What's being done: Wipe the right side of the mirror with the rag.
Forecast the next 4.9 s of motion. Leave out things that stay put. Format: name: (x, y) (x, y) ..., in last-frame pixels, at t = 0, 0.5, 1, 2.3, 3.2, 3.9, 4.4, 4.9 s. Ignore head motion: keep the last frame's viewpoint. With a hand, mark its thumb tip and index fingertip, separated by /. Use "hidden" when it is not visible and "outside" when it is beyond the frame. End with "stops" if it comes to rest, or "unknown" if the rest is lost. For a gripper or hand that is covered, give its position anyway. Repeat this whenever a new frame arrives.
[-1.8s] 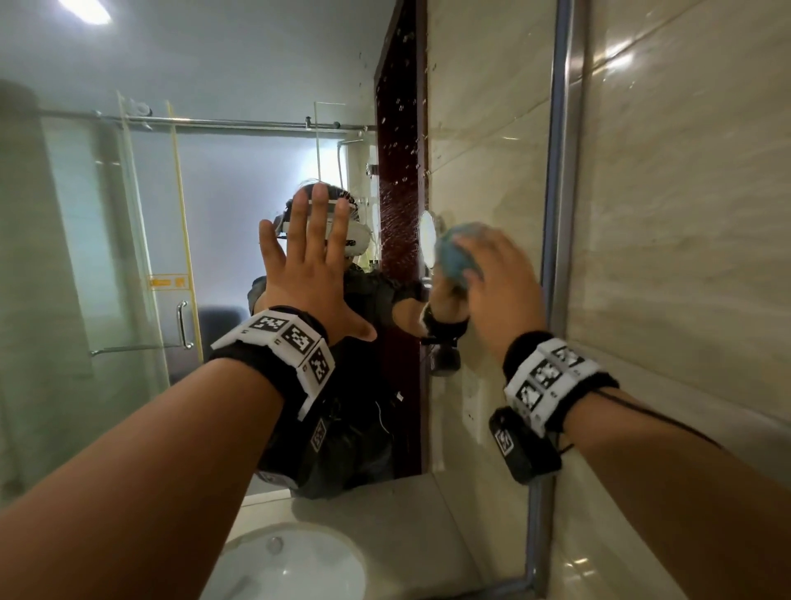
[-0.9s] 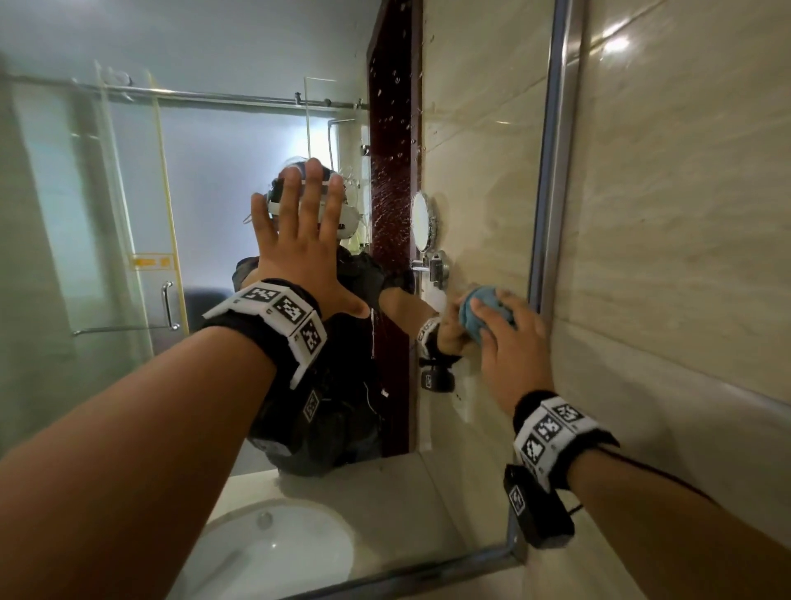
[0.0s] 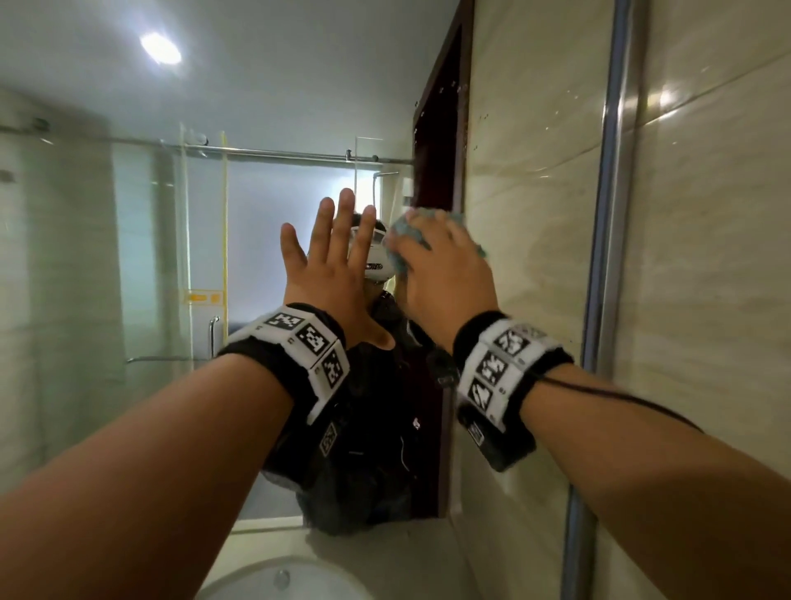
blue rag: (414, 238) (404, 251) (408, 256) (428, 179) (414, 105) (471, 124) (509, 126) (524, 169)
left hand: (402, 335)/(364, 202) (401, 335)/(362, 204) (404, 335)/(362, 205) (418, 293)/(379, 152) stops
right hand: (409, 278)/(394, 240) (393, 296)/(372, 257) (394, 289)/(377, 260) (429, 204)/(409, 156) (431, 117)/(407, 72) (483, 140)/(469, 96) (520, 139)/(504, 98) (533, 190)/(521, 134)

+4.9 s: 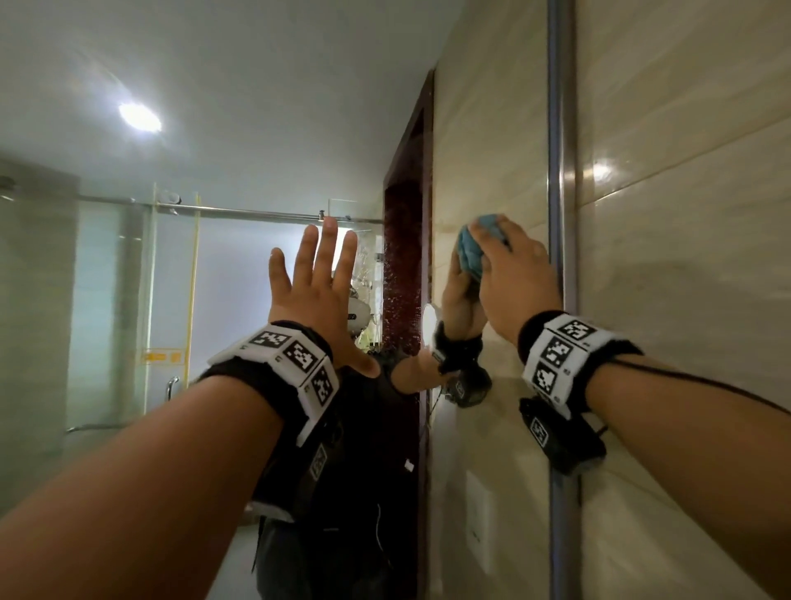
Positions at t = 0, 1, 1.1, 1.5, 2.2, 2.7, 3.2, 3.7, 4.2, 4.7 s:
blue rag: (481, 245) (405, 248) (397, 302) (378, 216) (403, 346) (418, 363) (431, 388) (412, 283) (410, 464) (432, 473)
left hand: (389, 363)/(343, 227) (388, 400)/(351, 269) (390, 399)/(352, 268) (375, 410)/(328, 279) (391, 429)/(361, 300) (397, 432)/(362, 298) (396, 433)/(365, 298) (359, 450)/(327, 315) (374, 487)/(373, 374) (403, 484)/(383, 472)
right hand: (490, 263)/(476, 214) (413, 267)/(397, 230) (394, 335)/(377, 287) (392, 220)/(372, 191) (406, 384)/(387, 343) (427, 390)/(403, 346) (432, 419)/(410, 373) (418, 294)/(409, 260) (424, 480)/(409, 438) (462, 434)/(439, 426)

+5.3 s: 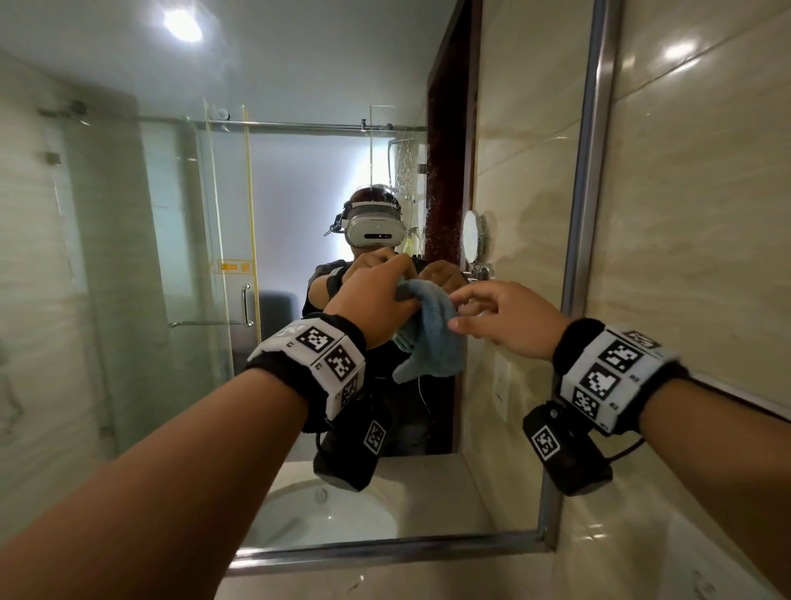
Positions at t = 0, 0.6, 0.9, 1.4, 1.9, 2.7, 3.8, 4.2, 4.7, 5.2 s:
blue rag: (431, 329) (456, 330) (446, 308) (444, 180) (436, 153) (415, 246) (440, 267) (438, 301) (457, 302) (468, 300)
left hand: (422, 294)/(415, 282) (455, 319)/(441, 310) (442, 297)/(426, 267) (397, 248)/(384, 170) (395, 281)/(375, 178) (396, 282)/(361, 176) (406, 318)/(388, 215) (422, 336)/(412, 241) (426, 345)/(413, 241) (426, 344)/(414, 241)
right hand: (443, 324)/(440, 298) (456, 278)/(449, 280) (442, 286)/(430, 258) (453, 166)/(447, 152) (433, 156)/(421, 128) (425, 280)/(388, 261) (441, 286)/(420, 260) (436, 330)/(408, 311) (459, 326)/(435, 299) (477, 315)/(457, 286)

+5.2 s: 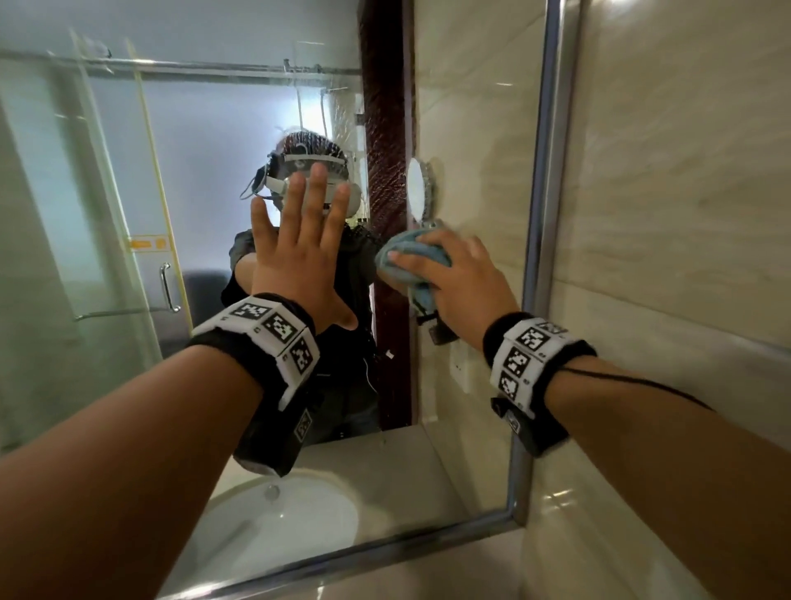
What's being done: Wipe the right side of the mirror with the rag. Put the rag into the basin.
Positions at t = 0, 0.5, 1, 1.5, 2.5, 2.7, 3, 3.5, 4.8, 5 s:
blue rag: (415, 259) (403, 301) (371, 351) (424, 325) outside outside outside hidden hidden outside
left hand: (367, 320)/(335, 179) (369, 323)/(335, 189) (347, 379)/(302, 261) (339, 381)/(303, 261) outside outside outside unknown
right hand: (428, 278)/(400, 241) (416, 326)/(378, 293) (383, 385)/(344, 365) (430, 350)/(402, 318) outside outside outside outside outside outside

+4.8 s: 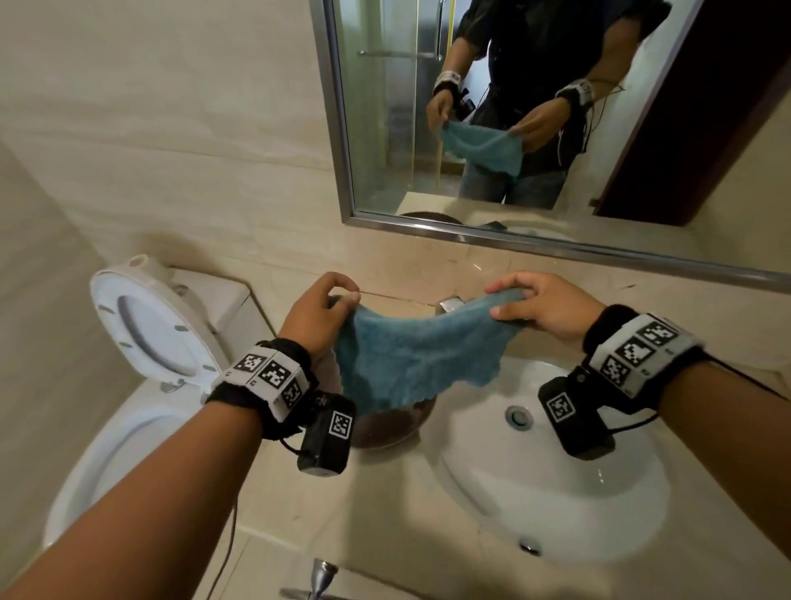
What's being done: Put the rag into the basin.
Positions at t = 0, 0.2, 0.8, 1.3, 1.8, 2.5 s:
blue rag: (420, 354) (424, 324) (395, 336) (387, 334) (366, 348) (370, 395)
left hand: (361, 296)/(360, 290) (357, 338)/(365, 305) (376, 308)/(374, 312) (356, 329)/(381, 311) (344, 349)/(342, 321) (345, 407)/(352, 373)
right hand: (488, 316)/(482, 294) (495, 324)/(477, 293) (415, 309)/(412, 318) (397, 319)/(393, 315) (387, 335)/(397, 312) (385, 405)/(390, 376)

